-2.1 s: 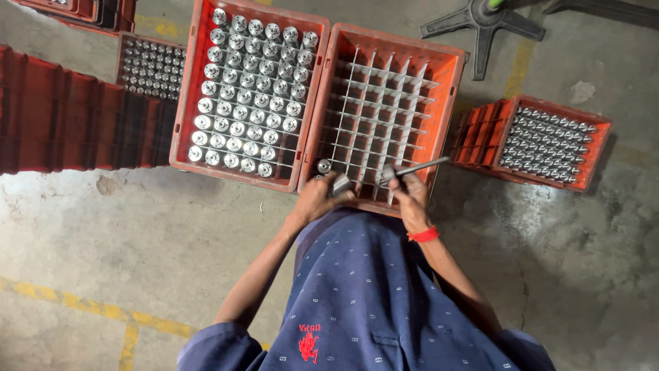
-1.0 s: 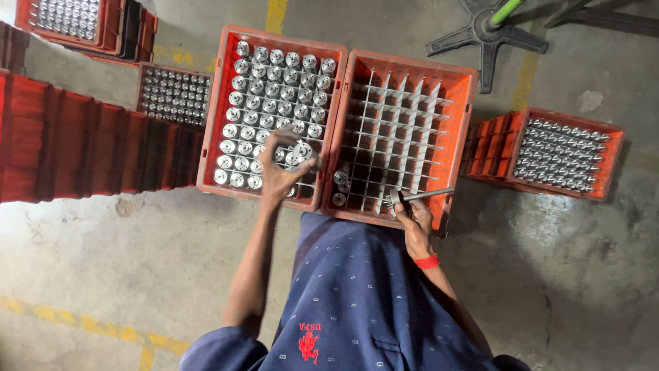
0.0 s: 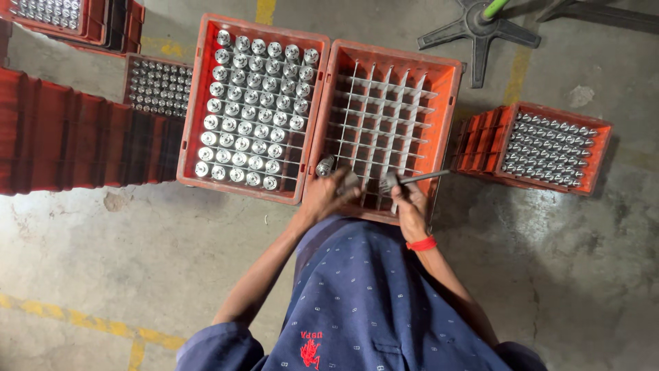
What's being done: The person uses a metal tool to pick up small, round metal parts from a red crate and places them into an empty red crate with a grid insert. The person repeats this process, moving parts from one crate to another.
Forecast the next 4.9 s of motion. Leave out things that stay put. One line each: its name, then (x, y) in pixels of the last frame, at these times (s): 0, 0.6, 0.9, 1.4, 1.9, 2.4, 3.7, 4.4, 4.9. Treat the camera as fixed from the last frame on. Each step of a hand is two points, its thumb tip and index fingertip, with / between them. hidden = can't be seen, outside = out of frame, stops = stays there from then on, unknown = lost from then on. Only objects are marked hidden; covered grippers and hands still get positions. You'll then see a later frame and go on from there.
metal gauge tool with round head and rod handle: (409, 179) (409, 192) (404, 187) (398, 175) (396, 194) (452, 181) (397, 177) (435, 175) (429, 200)
shiny cylindrical metal part: (350, 182) (330, 146) stops
shiny cylindrical metal part: (297, 123) (297, 123) (298, 121) (347, 184) (366, 205) (339, 134) (334, 130) stops
shiny cylindrical metal part: (300, 106) (300, 106) (300, 106) (300, 106) (300, 106) (300, 106) (338, 178) (350, 175) (339, 118)
left hand: (356, 192)/(345, 169) (299, 139)/(294, 122) (308, 129)/(298, 111) (351, 191)/(347, 171) (370, 217)/(370, 199) (336, 145)/(334, 124) (347, 184)/(342, 170) (362, 189)/(348, 165) (336, 131)/(348, 113)
right hand: (392, 188)/(392, 175) (392, 197)/(393, 186) (386, 193)/(388, 180) (376, 192)/(380, 176) (379, 213)/(380, 190) (432, 189)/(435, 178) (374, 190)/(379, 174) (413, 187)/(413, 173) (413, 205)/(415, 193)

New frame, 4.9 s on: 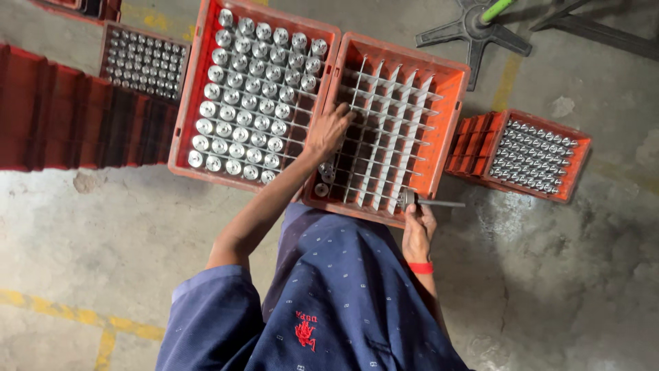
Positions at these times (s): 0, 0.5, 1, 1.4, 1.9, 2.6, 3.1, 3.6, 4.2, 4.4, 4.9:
metal gauge tool with round head and rod handle: (426, 202) (422, 210) (414, 205) (401, 178) (410, 184) (418, 206) (417, 212) (393, 179) (423, 177) (444, 183) (422, 206)
shiny cylindrical metal part: (308, 82) (308, 82) (302, 91) (353, 191) (361, 198) (347, 93) stops
shiny cylindrical metal part: (313, 65) (313, 65) (313, 65) (313, 65) (313, 65) (313, 65) (312, 67) (342, 191) (352, 176) (350, 87) (351, 77)
left hand: (337, 126)/(351, 108) (304, 96)/(306, 71) (314, 106)/(296, 88) (352, 199)/(348, 182) (365, 213)/(359, 189) (315, 82)/(319, 69) (320, 79)/(307, 56) (352, 200)/(343, 191) (359, 190)/(351, 167) (353, 94)/(347, 64) (311, 58)/(313, 34)
right hand: (410, 206)/(412, 194) (406, 212)/(408, 200) (395, 211)/(399, 198) (376, 193)/(380, 176) (394, 197)/(394, 181) (401, 208)/(404, 196) (397, 215)/(401, 204) (369, 195)/(373, 176) (404, 186)/(404, 173) (428, 187)/(429, 176) (405, 209)/(406, 199)

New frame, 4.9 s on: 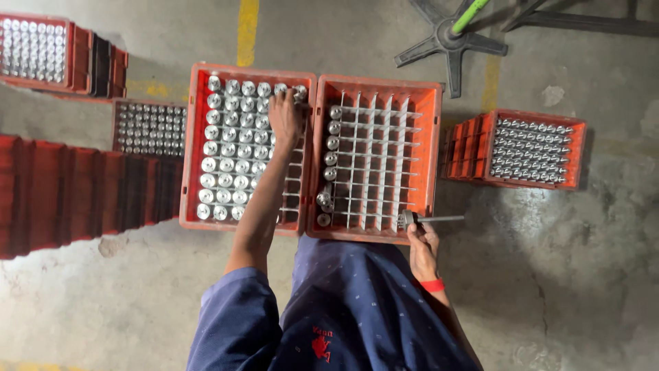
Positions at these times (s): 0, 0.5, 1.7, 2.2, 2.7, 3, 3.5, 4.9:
metal gauge tool with round head and rod handle: (426, 218) (420, 228) (396, 203) (443, 195) (417, 210) (402, 206) (394, 205) (399, 201)
shiny cylindrical metal part: (299, 93) (284, 97) (367, 221) (334, 97) stops
shiny cylindrical metal part: (272, 217) (272, 217) (272, 217) (272, 217) (272, 217) (272, 217) hidden (357, 221)
left hand: (296, 102)/(295, 82) (299, 105)/(280, 91) (375, 237)/(369, 224) (323, 111)/(334, 81) (319, 207)/(333, 187) (319, 194)/(320, 177) (281, 214)/(269, 209) (360, 233)/(352, 214)
right hand: (410, 225)/(410, 215) (401, 235)/(405, 222) (382, 226)/(382, 206) (424, 203)/(428, 192) (399, 220)/(400, 208) (385, 217)/(387, 204) (378, 217)/(378, 204) (384, 214)/(385, 202)

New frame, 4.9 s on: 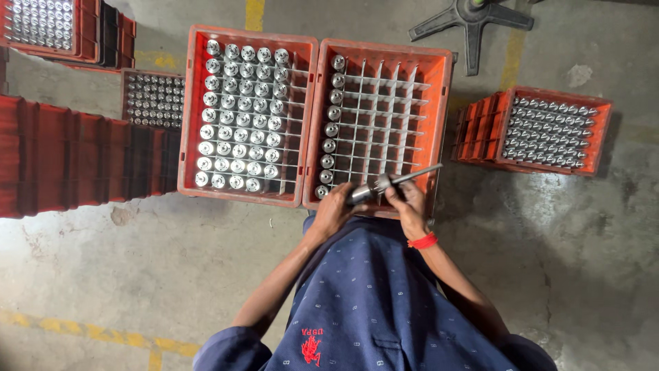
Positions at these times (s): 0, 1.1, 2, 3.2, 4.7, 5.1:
metal gauge tool with round head and rod handle: (404, 177) (408, 190) (409, 185) (400, 186) (409, 181) (400, 187)
shiny cylindrical metal part: (359, 195) (330, 193) stops
shiny cylindrical metal part: (270, 171) (258, 169) (367, 206) (355, 195) stops
shiny cylindrical metal part: (272, 156) (272, 156) (272, 156) (252, 165) (339, 177) (339, 177)
left hand: (362, 208)/(354, 188) (267, 181)/(255, 163) (377, 219)/(368, 195) (271, 175)/(256, 157) (285, 142)/(270, 129) (289, 153)/(274, 140)

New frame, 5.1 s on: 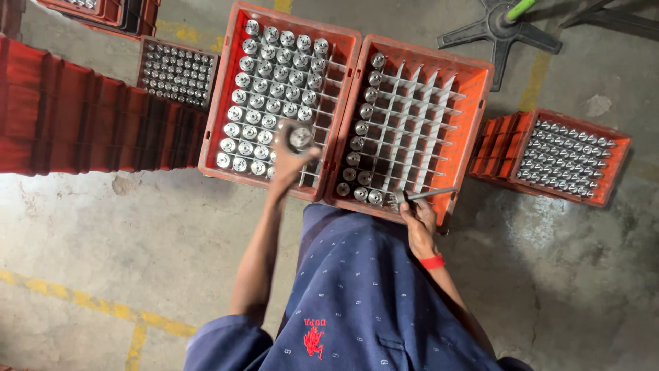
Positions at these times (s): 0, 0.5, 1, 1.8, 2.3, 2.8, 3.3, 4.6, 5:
metal gauge tool with round head and rod handle: (420, 196) (415, 188) (421, 199) (438, 194) (427, 192) (410, 180) (411, 189) (399, 177) (393, 174)
shiny cylindrical metal part: (301, 138) (377, 201) (388, 207) (377, 178) stops
shiny cylindrical metal part: (305, 113) (305, 113) (305, 113) (305, 113) (306, 114) (360, 184) (377, 205) (364, 156) (364, 156)
left hand: (318, 147)/(303, 132) (381, 213)/(379, 196) (388, 219)/(389, 198) (347, 180)/(355, 171) (318, 120)/(302, 99) (363, 194)/(362, 170) (385, 223)/(383, 199) (323, 146)/(316, 151) (322, 142)/(313, 150)
right hand: (401, 203)/(402, 192) (394, 199)/(398, 182) (401, 214)/(406, 195) (419, 201)/(421, 191) (407, 203)/(409, 190) (390, 194)/(394, 178) (398, 201)/(398, 187) (389, 188)/(394, 176) (383, 186)/(391, 172)

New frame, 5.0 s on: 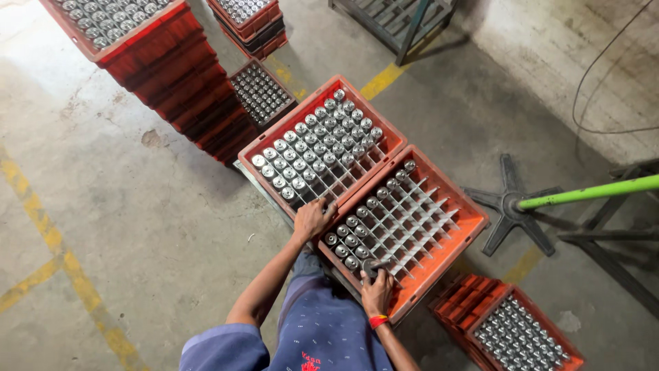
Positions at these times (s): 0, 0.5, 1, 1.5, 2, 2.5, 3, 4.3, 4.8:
metal gauge tool with round head and rod handle: (375, 266) (385, 272) (394, 277) stops
right hand: (361, 270)/(374, 264) (370, 273)/(383, 266) (379, 275)/(394, 271) stops

